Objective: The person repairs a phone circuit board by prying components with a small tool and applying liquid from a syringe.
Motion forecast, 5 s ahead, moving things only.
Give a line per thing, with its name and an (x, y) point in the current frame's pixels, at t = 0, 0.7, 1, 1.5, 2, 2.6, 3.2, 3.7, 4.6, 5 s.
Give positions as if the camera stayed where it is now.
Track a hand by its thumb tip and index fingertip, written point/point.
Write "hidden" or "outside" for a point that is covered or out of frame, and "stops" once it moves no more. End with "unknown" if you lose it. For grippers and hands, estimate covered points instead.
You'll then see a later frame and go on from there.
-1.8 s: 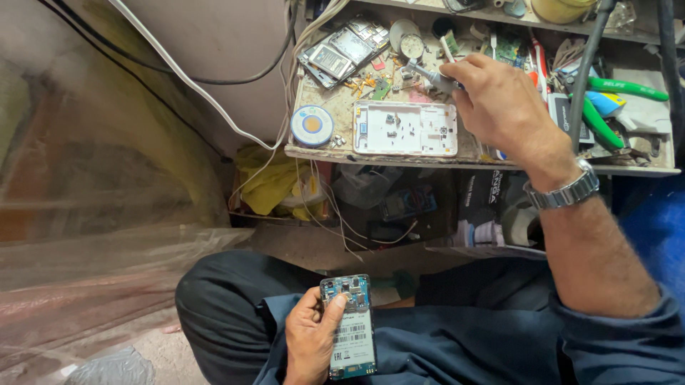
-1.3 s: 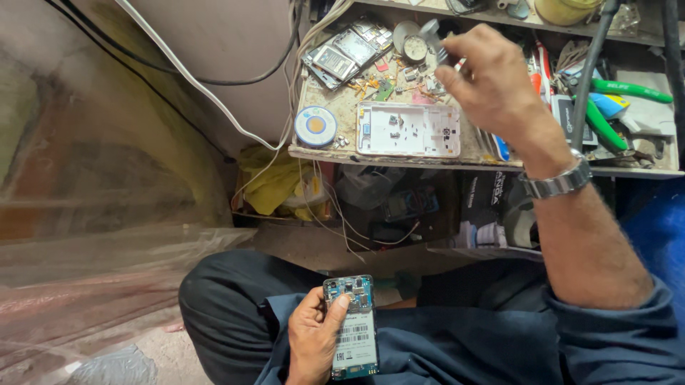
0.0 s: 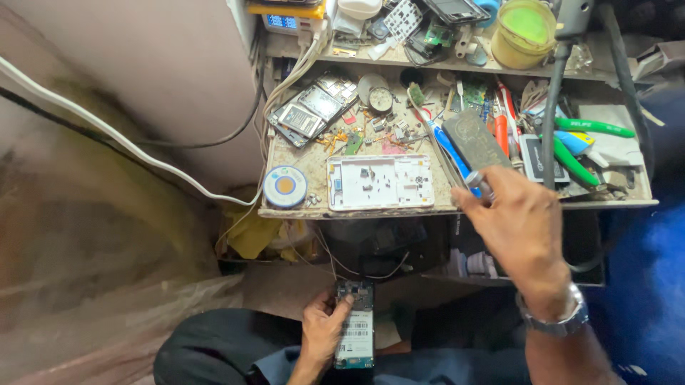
opened phone with exposed blue circuit board: (354, 324) (362, 323) (365, 322) stops
silver precision screwdriver: (482, 188) (445, 170) (441, 155) (421, 165) (409, 170) (393, 176) (394, 171) (394, 172) (415, 160) (418, 164)
left hand: (350, 297)/(350, 292) (358, 297)/(358, 293) (360, 296)/(359, 290) (362, 297)/(361, 293) stops
right hand: (455, 192)/(480, 187) (428, 170)/(425, 144) (423, 159)/(439, 153) (403, 168)/(400, 157) (398, 175)/(396, 159) (381, 182)/(386, 166) (378, 179)/(394, 169) (376, 180)/(392, 168) (395, 164)/(408, 159) (395, 171)/(408, 163)

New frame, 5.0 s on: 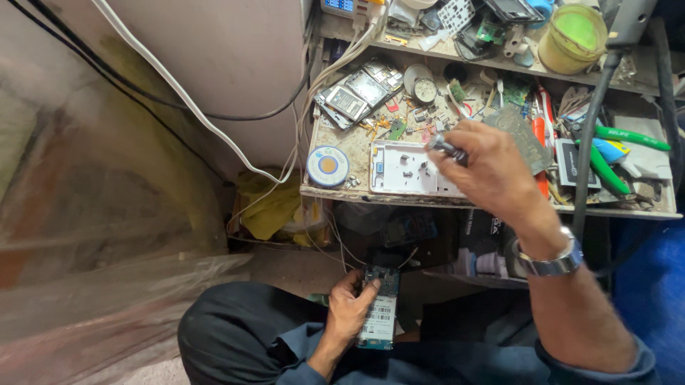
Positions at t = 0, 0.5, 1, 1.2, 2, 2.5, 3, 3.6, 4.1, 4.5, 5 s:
silver precision screwdriver: (452, 151) (427, 155) (433, 150) (437, 148) (500, 122) (535, 170) (560, 192) (558, 190) (463, 173) (468, 174) (432, 164)
right hand: (429, 156)/(441, 150) (409, 160)/(424, 156) (419, 155)/(428, 149) (419, 150)/(432, 146) (469, 127)/(455, 136) (568, 155)/(524, 165) (558, 192)/(570, 171) (553, 192)/(565, 168) (450, 172)/(448, 162) (451, 173)/(444, 157) (421, 170)/(426, 154)

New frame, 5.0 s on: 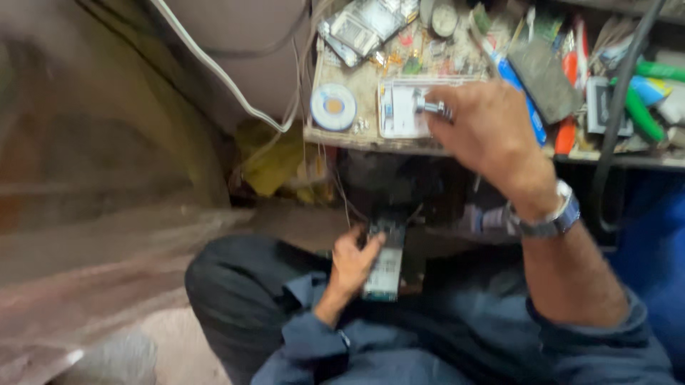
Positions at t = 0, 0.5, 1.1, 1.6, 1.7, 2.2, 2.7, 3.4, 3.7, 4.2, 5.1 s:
opened phone with exposed blue circuit board: (383, 260) (381, 280) (382, 307) (393, 318) (395, 319) (394, 319) (386, 325) (383, 324) (387, 321) stops
silver precision screwdriver: (437, 108) (434, 99) (451, 145) (446, 272) (446, 274) (443, 272) (498, 119) (504, 84) (462, 239) (438, 281) (436, 282)
left hand: (380, 235)/(372, 235) (379, 261)/(380, 251) (379, 297)/(363, 261) (395, 317)/(385, 274) (396, 317)/(388, 273) (396, 315)/(388, 276) (387, 321)/(380, 283) (384, 318)/(377, 281) (387, 315)/(380, 277) stops
right hand: (425, 115)/(431, 96) (420, 103)/(435, 99) (426, 156)/(432, 163) (427, 282)/(419, 274) (428, 284)/(419, 274) (423, 279)/(422, 276) (473, 116)/(491, 128) (472, 90)/(474, 105) (481, 208)/(444, 232) (429, 288)/(425, 269) (427, 289)/(425, 271)

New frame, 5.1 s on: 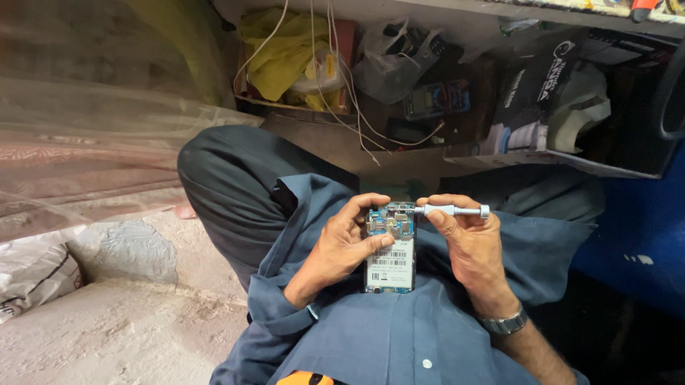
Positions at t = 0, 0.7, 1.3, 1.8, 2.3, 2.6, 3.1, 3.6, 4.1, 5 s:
opened phone with exposed blue circuit board: (391, 248) (390, 245) (392, 247) (392, 248) (393, 249) (393, 251) (394, 252) (394, 247) (393, 228) (391, 221)
silver precision screwdriver: (444, 211) (446, 210) (443, 211) (444, 206) (417, 227) (408, 221) (403, 215) (439, 200) (438, 193) (431, 188)
left hand: (390, 239)/(389, 201) (390, 239)/(389, 199) (393, 240)/(392, 200) (394, 241)/(393, 201) (394, 243)/(394, 201) (393, 245)/(394, 203) (396, 246)/(392, 202) (394, 239)/(393, 201) (395, 218)/(391, 173) (391, 192)/(393, 175)
right hand: (434, 217)/(433, 199) (433, 217)/(435, 198) (434, 218)/(433, 198) (437, 215)/(433, 196) (402, 236)/(400, 219) (402, 228)/(397, 214) (397, 225)/(397, 207) (414, 219)/(414, 193) (411, 220)/(419, 177) (405, 215)/(413, 181)

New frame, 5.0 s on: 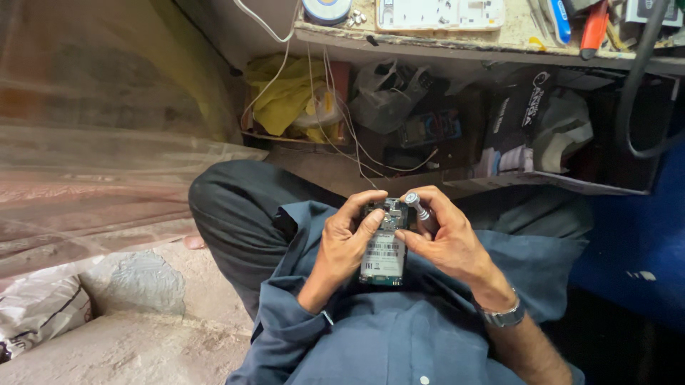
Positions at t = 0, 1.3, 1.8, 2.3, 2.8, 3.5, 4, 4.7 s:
opened phone with exposed blue circuit board: (383, 242) (383, 228) (386, 231) (317, 200) (247, 226) (242, 238) (250, 236) (250, 236)
silver precision screwdriver: (420, 209) (416, 201) (415, 204) (339, 166) (266, 190) (264, 190) (284, 186) (288, 195)
left hand: (382, 214)/(384, 197) (379, 202)/(379, 192) (384, 203)/(378, 197) (318, 170)/(296, 148) (240, 200)/(218, 188) (231, 210)/(212, 199) (223, 209)/(220, 198) (234, 206)/(223, 198)
right hand: (397, 236)/(403, 203) (398, 220)/(404, 176) (398, 224)/(402, 186) (331, 189)/(332, 155) (264, 216)/(255, 179) (263, 222)/(252, 191) (268, 210)/(262, 188) (269, 209)/(269, 196)

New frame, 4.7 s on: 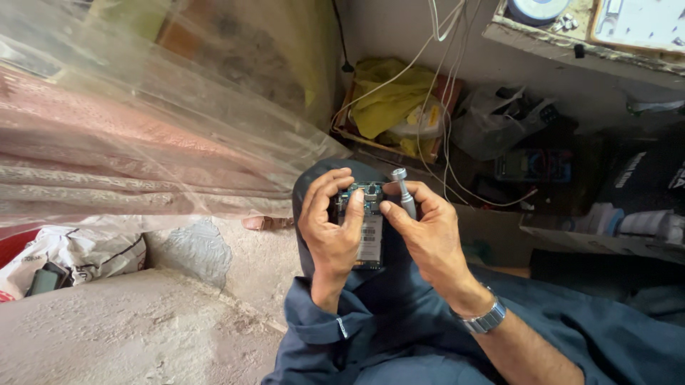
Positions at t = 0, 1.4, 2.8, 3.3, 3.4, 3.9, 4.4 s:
opened phone with exposed blue circuit board: (361, 226) (360, 229) (360, 232) (347, 234) (338, 234) (334, 236) (334, 239)
silver precision screwdriver: (406, 196) (407, 198) (405, 192) (412, 196) (406, 186) (381, 184) (376, 182)
left hand: (358, 193)/(350, 181) (368, 225)/(350, 187) (368, 228)/(358, 186) (348, 231)/(332, 191) (340, 231)/(320, 193) (326, 232)/(308, 191) (332, 235)/(313, 196)
right hand: (383, 204)/(385, 192) (385, 206)/(386, 197) (383, 205)/(384, 197) (435, 173)/(409, 185) (403, 187)/(399, 180) (372, 184)/(370, 176) (367, 181)/(362, 180)

